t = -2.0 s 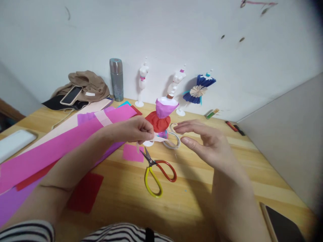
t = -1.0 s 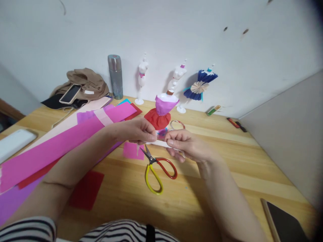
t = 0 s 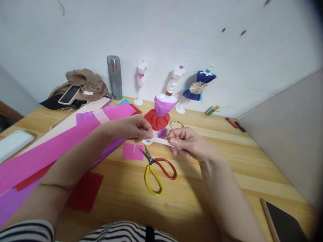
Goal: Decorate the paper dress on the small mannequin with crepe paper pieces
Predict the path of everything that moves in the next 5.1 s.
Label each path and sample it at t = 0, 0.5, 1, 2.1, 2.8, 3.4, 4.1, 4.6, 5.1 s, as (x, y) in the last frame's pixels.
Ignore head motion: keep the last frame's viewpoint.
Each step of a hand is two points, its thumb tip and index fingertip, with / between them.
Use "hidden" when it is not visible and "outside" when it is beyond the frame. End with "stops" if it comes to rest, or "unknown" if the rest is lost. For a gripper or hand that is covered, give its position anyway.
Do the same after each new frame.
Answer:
pale pink crepe paper strip: (160, 141) (159, 140) (161, 138) (157, 138) (153, 146) (156, 142) (158, 138) stops
left hand: (154, 139)/(142, 142) (149, 141)/(143, 141) (146, 139)/(141, 139) (146, 142)/(142, 140) (153, 152)/(145, 150) (145, 143)/(139, 142) (147, 141)/(140, 140) (148, 140)/(143, 139) (152, 138)/(141, 141)
right hand: (166, 140)/(172, 148) (170, 143)/(176, 146) (176, 142)/(178, 143) (174, 143)/(171, 147) (159, 153)/(152, 144) (165, 143)/(169, 151) (170, 138)/(174, 145) (167, 136)/(174, 144) (167, 137)/(176, 146)

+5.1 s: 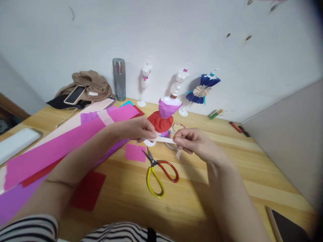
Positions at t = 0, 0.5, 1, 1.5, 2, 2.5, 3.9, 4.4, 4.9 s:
pale pink crepe paper strip: (164, 140) (164, 145) (167, 153) (167, 138) (172, 147) (165, 143) (163, 121) stops
left hand: (156, 140)/(145, 142) (159, 149)/(151, 150) (164, 155)/(164, 162) (161, 136)/(162, 139) (166, 153)/(164, 156) (157, 148)/(155, 147) (149, 117)/(148, 124) (147, 116)/(147, 120) (149, 113)/(148, 115)
right hand: (171, 139)/(180, 148) (170, 144)/(177, 150) (170, 145)/(167, 162) (170, 149)/(167, 151) (182, 157)/(175, 156) (182, 147)/(181, 153) (175, 121)/(176, 127) (172, 117)/(174, 124) (169, 114)/(173, 119)

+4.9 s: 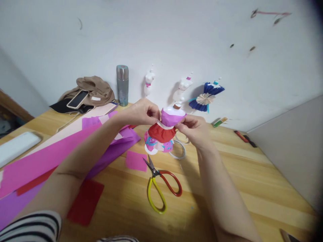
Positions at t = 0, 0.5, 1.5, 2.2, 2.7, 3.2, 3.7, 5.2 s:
pale pink crepe paper strip: (166, 127) (166, 127) (167, 126) (167, 129) (167, 130) (165, 128) (164, 134) (161, 137)
small mannequin in purple and red paper dress: (166, 128) (166, 128) (167, 127) (167, 128) (167, 130) (164, 129) (162, 133) (160, 137)
left hand: (151, 121)/(151, 124) (158, 122)/(162, 123) (163, 120)/(166, 121) (162, 120)/(164, 113) (165, 124)/(168, 127) (167, 133)/(168, 122) (161, 140)/(169, 126) (160, 143)/(160, 133)
right hand: (172, 123)/(176, 128) (173, 123)/(174, 124) (173, 124)/(178, 129) (175, 127)/(177, 131) (175, 128)/(177, 131) (174, 128)/(176, 134) (175, 131)/(174, 139) (172, 127)/(169, 135)

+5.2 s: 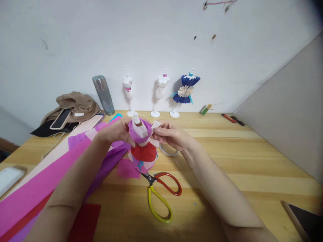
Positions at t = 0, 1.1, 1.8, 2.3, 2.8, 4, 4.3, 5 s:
pale pink crepe paper strip: (145, 143) (145, 146) (146, 143) (148, 134) (149, 126) (148, 126) (150, 128) (151, 128)
small mannequin in purple and red paper dress: (142, 144) (143, 146) (145, 144) (147, 135) (148, 128) (152, 126) stops
left hand: (142, 150)/(144, 138) (142, 150)/(146, 138) (141, 151)/(150, 136) (147, 140)/(148, 129) (154, 128)/(152, 123) (143, 123)/(148, 127) (146, 124)/(145, 124) (147, 124)/(142, 127)
right hand: (152, 131)/(154, 138) (152, 133)/(155, 132) (148, 130)/(151, 132) (154, 127)/(156, 126) (153, 126)/(150, 124) (154, 124)/(155, 123) (154, 122)/(152, 118) (159, 119)/(164, 124)

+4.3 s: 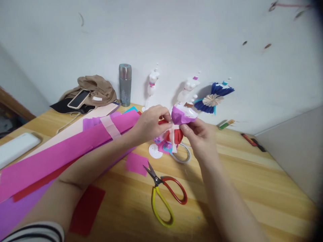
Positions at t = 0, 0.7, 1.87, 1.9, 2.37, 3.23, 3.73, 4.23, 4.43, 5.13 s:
left hand: (168, 123)/(168, 123) (170, 124)/(165, 125) (171, 126)/(165, 131) (171, 125)/(165, 131) (171, 128)/(165, 131) (173, 133)/(165, 135) (169, 122)/(167, 125) (171, 123)/(173, 122) (172, 126)/(175, 121) (177, 133)/(179, 123)
right hand: (179, 124)/(178, 119) (187, 122)/(190, 128) (175, 125)/(174, 124) (175, 125)/(173, 124) (180, 127)/(178, 129) (180, 124)/(178, 125) unknown

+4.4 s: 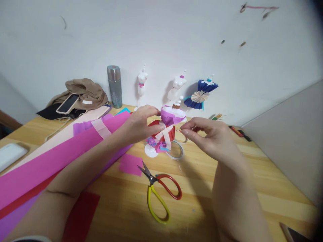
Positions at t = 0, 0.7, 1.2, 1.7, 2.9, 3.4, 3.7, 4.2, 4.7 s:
small mannequin in purple and red paper dress: (167, 128) (168, 128) (167, 128) (166, 128) (162, 101) (160, 98) (158, 96) (157, 93) (159, 103)
left hand: (161, 125)/(164, 120) (166, 131)/(168, 122) (166, 127)/(167, 122) (161, 123)/(163, 115) (143, 105)/(144, 98) (140, 103)/(142, 95) (139, 103)/(141, 94) (139, 102)/(140, 95) (135, 98)/(136, 93)
right hand: (181, 128)/(183, 135) (179, 127)/(182, 135) (179, 127)/(183, 134) (177, 129)/(168, 113) (155, 96)/(160, 90) unknown

